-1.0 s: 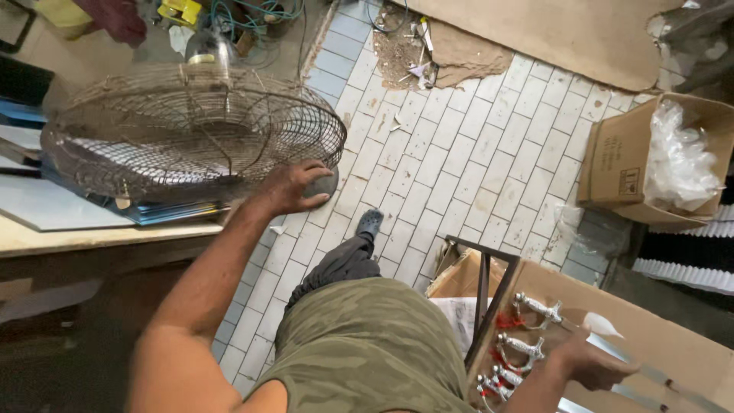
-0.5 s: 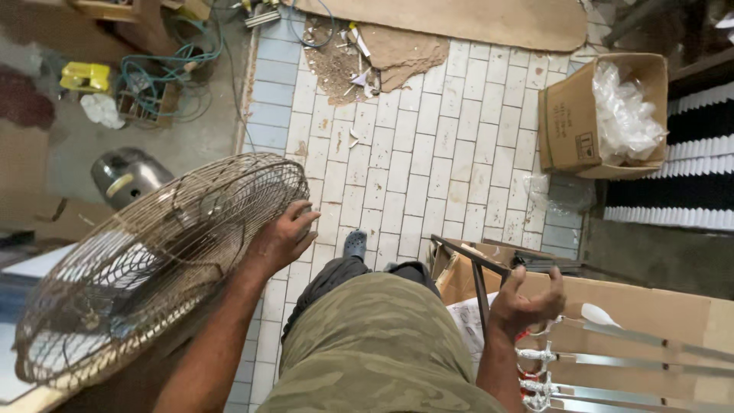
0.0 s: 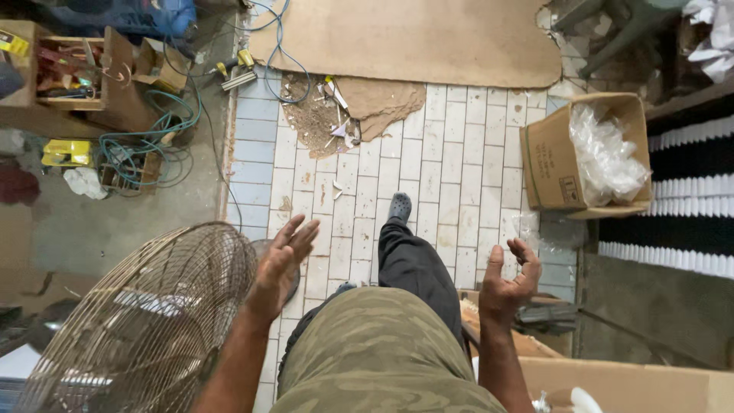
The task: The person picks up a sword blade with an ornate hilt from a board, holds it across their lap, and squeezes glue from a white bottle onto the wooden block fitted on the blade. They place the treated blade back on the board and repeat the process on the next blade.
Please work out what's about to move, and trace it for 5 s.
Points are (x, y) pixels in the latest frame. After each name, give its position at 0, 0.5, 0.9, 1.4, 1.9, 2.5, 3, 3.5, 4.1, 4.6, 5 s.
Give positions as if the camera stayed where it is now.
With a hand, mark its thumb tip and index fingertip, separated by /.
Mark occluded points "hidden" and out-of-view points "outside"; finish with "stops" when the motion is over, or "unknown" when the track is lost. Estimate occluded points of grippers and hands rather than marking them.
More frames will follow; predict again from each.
left hand: (295, 252)/(302, 215) outside outside outside outside outside outside outside outside outside outside
right hand: (497, 247)/(515, 240) outside outside outside outside outside outside outside outside outside outside

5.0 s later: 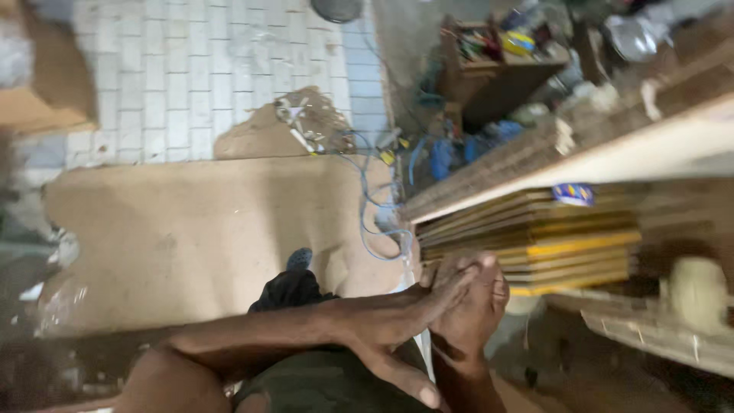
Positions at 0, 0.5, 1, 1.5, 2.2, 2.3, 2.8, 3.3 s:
left hand: (425, 403)/(459, 270) (154, 293)/(124, 274) outside outside outside outside outside outside
right hand: (493, 263)/(465, 269) (282, 172)/(290, 219) outside outside outside outside outside outside

